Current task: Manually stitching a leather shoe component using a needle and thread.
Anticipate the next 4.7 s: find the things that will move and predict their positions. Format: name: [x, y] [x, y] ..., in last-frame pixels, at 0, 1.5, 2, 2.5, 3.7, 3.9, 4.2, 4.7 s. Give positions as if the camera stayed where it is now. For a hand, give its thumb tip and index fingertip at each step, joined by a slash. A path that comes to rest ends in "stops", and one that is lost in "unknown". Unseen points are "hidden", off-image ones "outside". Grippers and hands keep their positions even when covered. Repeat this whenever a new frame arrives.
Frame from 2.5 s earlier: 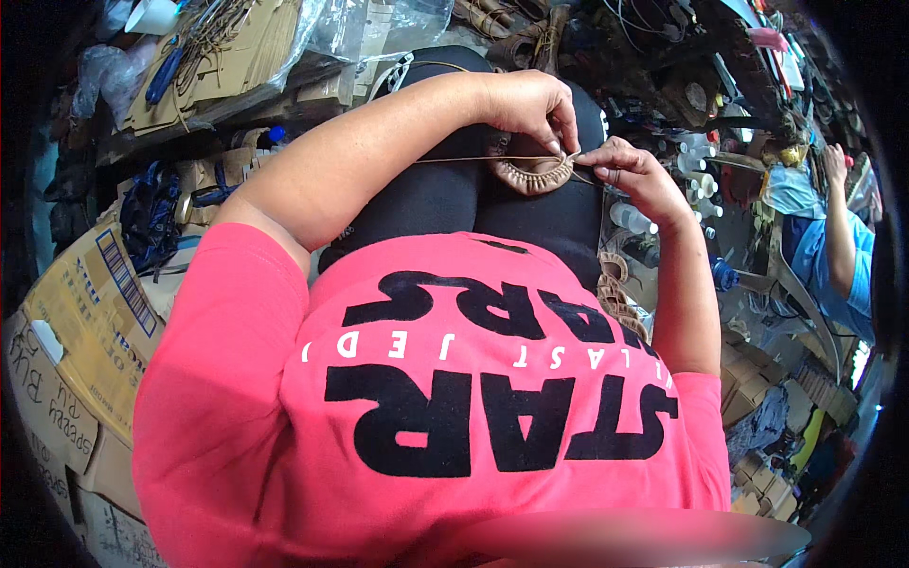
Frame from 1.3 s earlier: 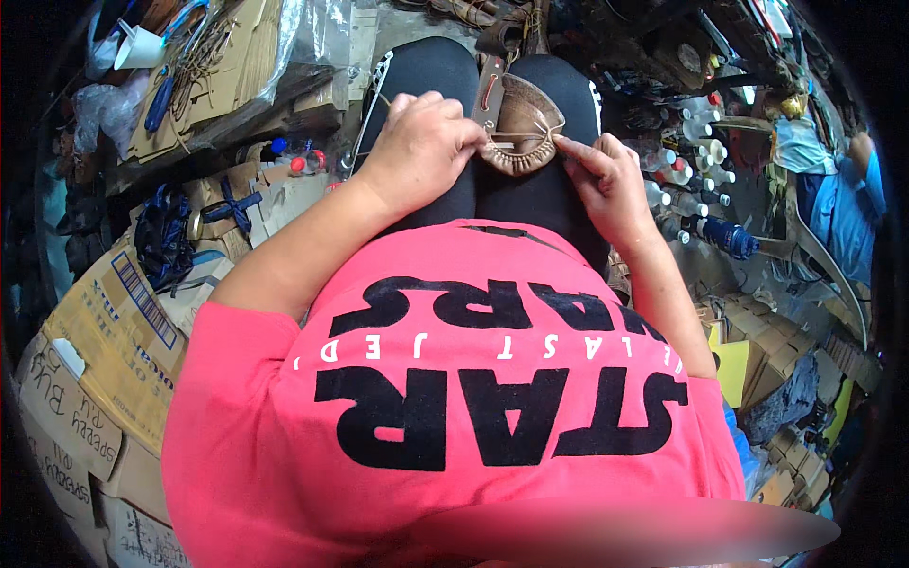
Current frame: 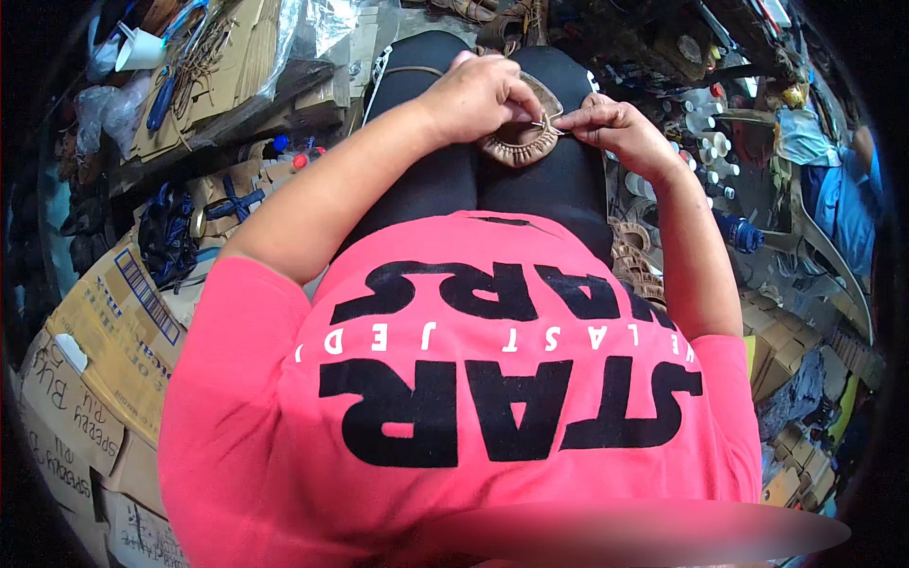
brown leather shoe upper: [523, 125] [523, 127] [523, 124] [520, 125] [512, 108] [512, 108] [512, 108] [517, 122]
tan stitching thread with needles: [547, 128] [569, 130] [570, 134] [549, 110] [556, 127] [550, 130] [550, 118] [555, 119]
left hand: [518, 114]/[532, 111] [524, 117]/[532, 110] [522, 120]/[529, 111] [523, 118]/[525, 110] [204, 86]/[209, 71] [52, 148]/[48, 145] [397, 66]/[411, 49] [548, 115]/[545, 105]
right hand: [581, 140]/[556, 123] [621, 139]/[623, 142] [608, 157]/[612, 154] [576, 128]/[580, 121] [659, 175]/[654, 161] [753, 257]/[753, 249] [654, 184]/[645, 168] [577, 127]/[574, 114]

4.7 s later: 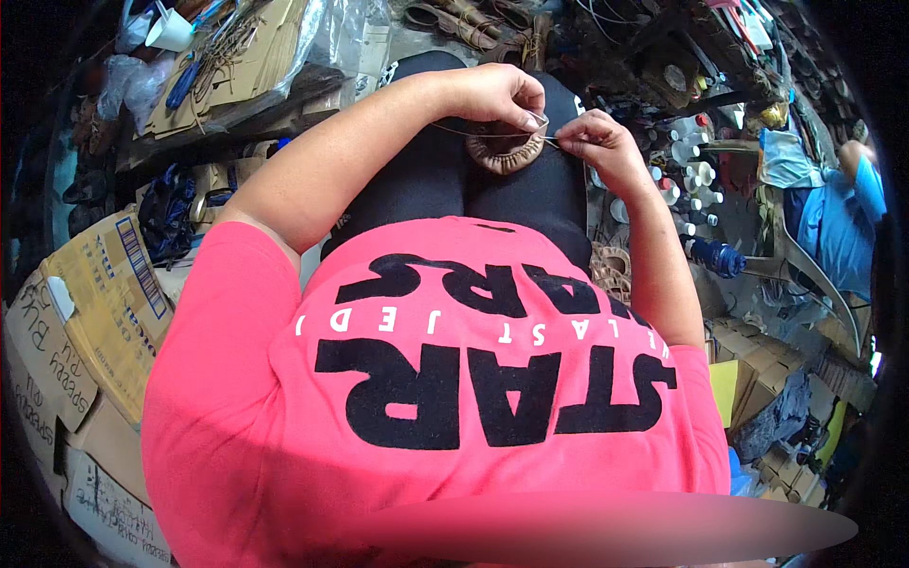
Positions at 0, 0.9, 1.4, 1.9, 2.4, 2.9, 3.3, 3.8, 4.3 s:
brown leather shoe upper: [507, 139] [503, 146] [503, 130] [503, 130] [503, 130] [505, 127] [510, 111] [523, 130] [505, 138]
tan stitching thread with needles: [543, 138] [531, 143] [527, 138] [540, 141] [544, 141] [385, 103] [489, 81] [501, 98] [525, 151]
left hand: [536, 132]/[534, 125] [510, 138]/[534, 136] [417, 140]/[412, 129] [381, 15]/[362, 54] [389, 71]/[398, 64] [467, 155]/[487, 143] [474, 146]/[480, 129] [485, 171]/[498, 152] [486, 100]/[492, 90]
right hand: [563, 146]/[560, 134] [560, 150]/[546, 146] [683, 163]/[665, 151] [660, 222]/[666, 232] [699, 170]/[706, 149] [524, 128]/[531, 118] [537, 145]/[550, 154] [547, 144]/[551, 155] [552, 138]/[571, 142]

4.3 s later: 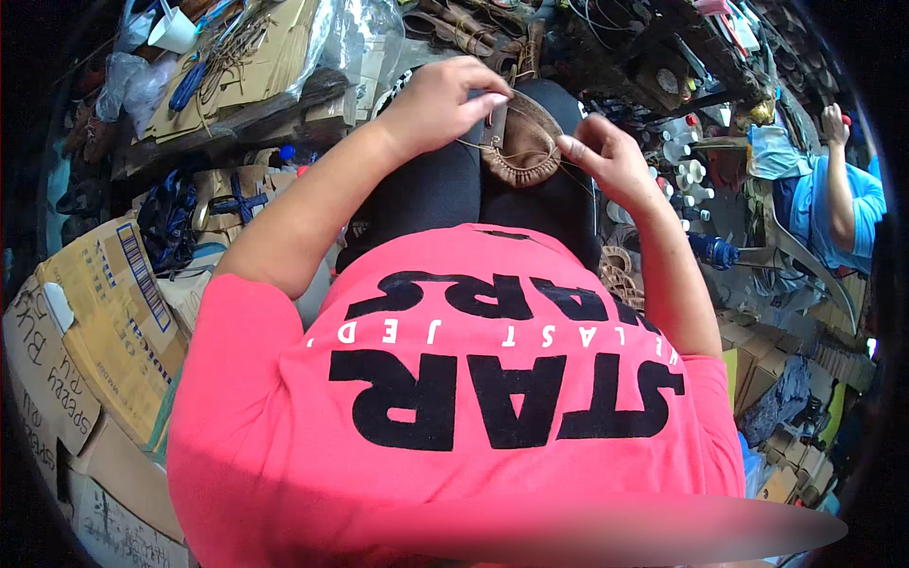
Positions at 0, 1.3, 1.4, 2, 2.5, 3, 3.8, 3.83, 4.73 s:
left hand: [501, 105]/[506, 96] [548, 144]/[556, 144] [548, 145]/[556, 145] [535, 152]/[553, 146] [535, 152]/[552, 148] [483, 153]/[496, 148] [509, 143]/[522, 140] [510, 143]/[522, 140] [522, 155]/[526, 145]
right hand: [562, 141]/[577, 145] [579, 177]/[570, 163] [577, 176]/[569, 161] [573, 166]/[560, 155] [562, 166]/[557, 152] [568, 183]/[557, 161] [585, 177]/[555, 156] [585, 178]/[555, 156] [555, 162]/[550, 155]

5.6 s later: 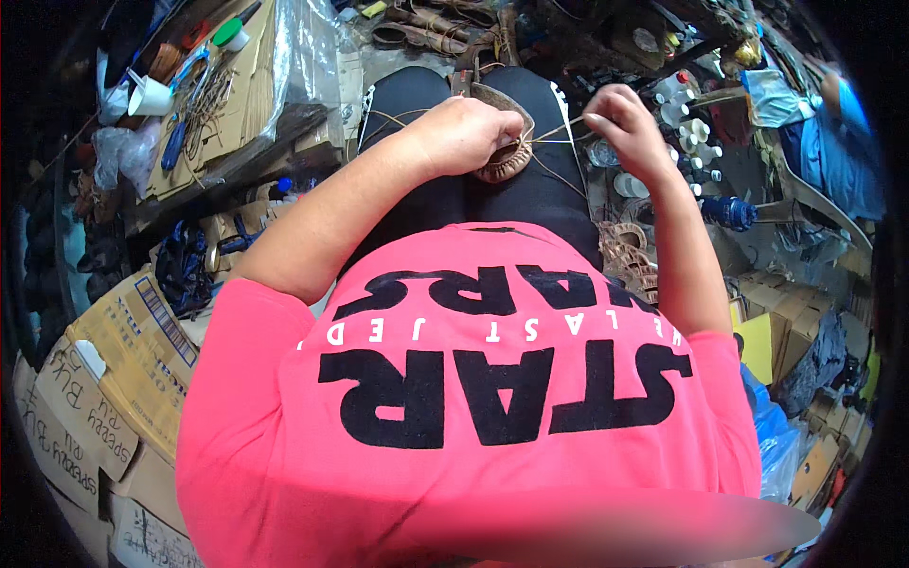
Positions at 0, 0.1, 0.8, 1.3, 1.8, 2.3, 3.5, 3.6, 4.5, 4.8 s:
brown leather shoe upper: [508, 142] [508, 140] [492, 134] [492, 134] [492, 134] [492, 134] [493, 148] [491, 150] [490, 136] [490, 136]
tan stitching thread with needles: [540, 141] [539, 141] [531, 142] [517, 146] [528, 146] [531, 144] [528, 146] [526, 148] [523, 144] [533, 149]
left hand: [506, 141]/[504, 135] [507, 141]/[504, 134] [324, 117]/[325, 115] [348, 98]/[372, 146] [113, 157]/[107, 159] [470, 126]/[484, 110] [508, 147]/[522, 142] [506, 151]/[521, 145] [386, 148]/[374, 140] [377, 34]/[392, 76]
right hand: [588, 121]/[591, 114] [584, 117]/[585, 110] [622, 164]/[622, 164] [620, 121]/[605, 136] [721, 237]/[722, 234] [628, 189]/[614, 171] [555, 161]/[538, 154] [558, 159]/[538, 153] [725, 150]/[713, 140] [663, 195]/[659, 191]

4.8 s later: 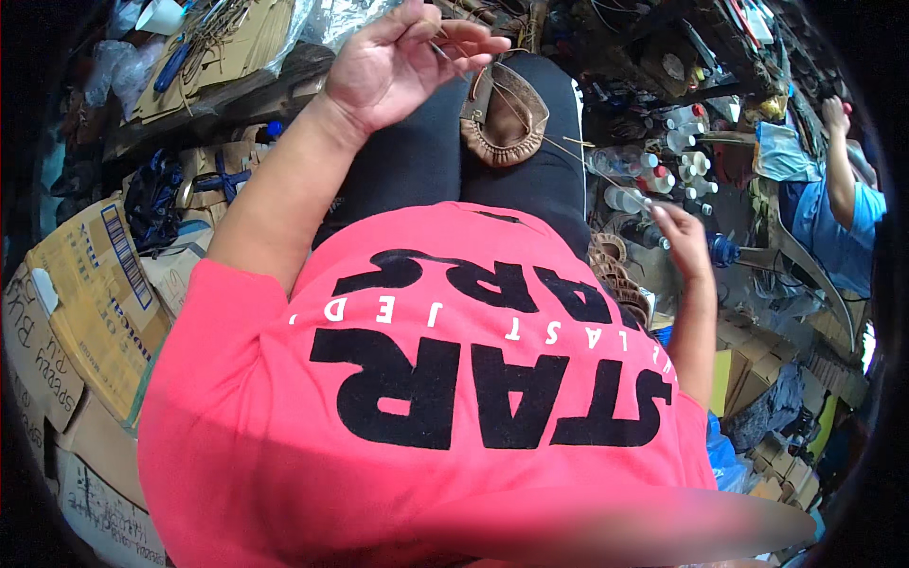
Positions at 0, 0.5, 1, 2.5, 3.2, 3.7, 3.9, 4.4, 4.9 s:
tan stitching thread with needles: [544, 139] [539, 136] [532, 137] [530, 129] [532, 127] [519, 127] [528, 132] stops
left hand: outside/[424, 29] [359, 10]/[367, 8] [536, 118]/[534, 104] [528, 118]/[536, 119] [518, 116]/[533, 110] [464, 125]/[479, 116] [489, 121]/[505, 117] [492, 127]/[508, 124] [491, 126]/[509, 115]
right hand: [658, 213]/[655, 209] [691, 224]/[677, 219] [551, 145]/[569, 144] [570, 149]/[556, 131] [550, 142]/[543, 129] [565, 161]/[545, 139] [571, 152]/[547, 132] [568, 153]/[543, 135] [555, 150]/[541, 128]

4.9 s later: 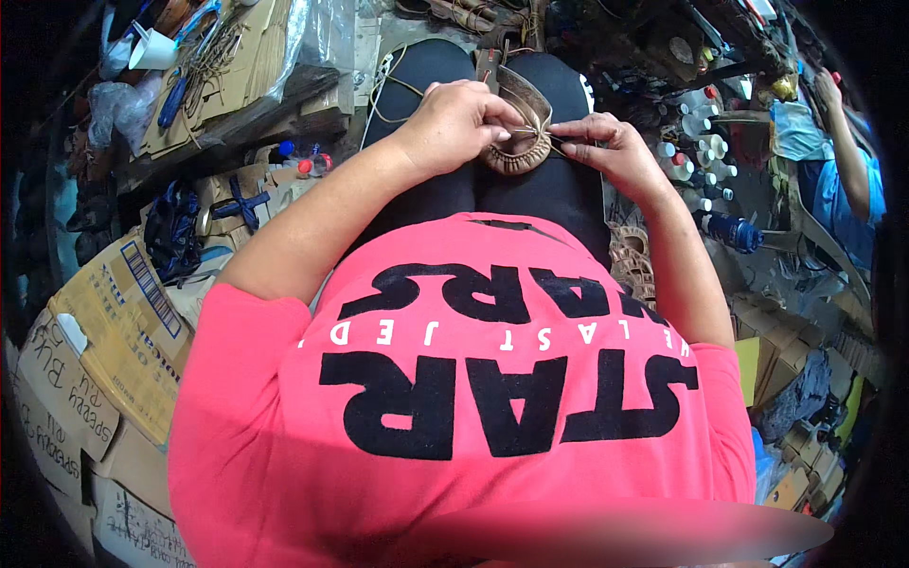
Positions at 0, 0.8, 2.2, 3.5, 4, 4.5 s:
tan stitching thread with needles: [540, 131] [545, 132] [496, 136] [526, 129] [563, 136] [543, 129]
left hand: [502, 132]/[519, 119] [507, 124]/[504, 116] [388, 46]/[388, 48] [466, 134]/[459, 126] [518, 112]/[527, 98] [539, 128]/[530, 122]
right hand: [568, 151]/[553, 129] [575, 142]/[580, 139] [682, 107]/[671, 109] [574, 147]/[583, 152] [618, 142]/[610, 122] [569, 135]/[564, 127]

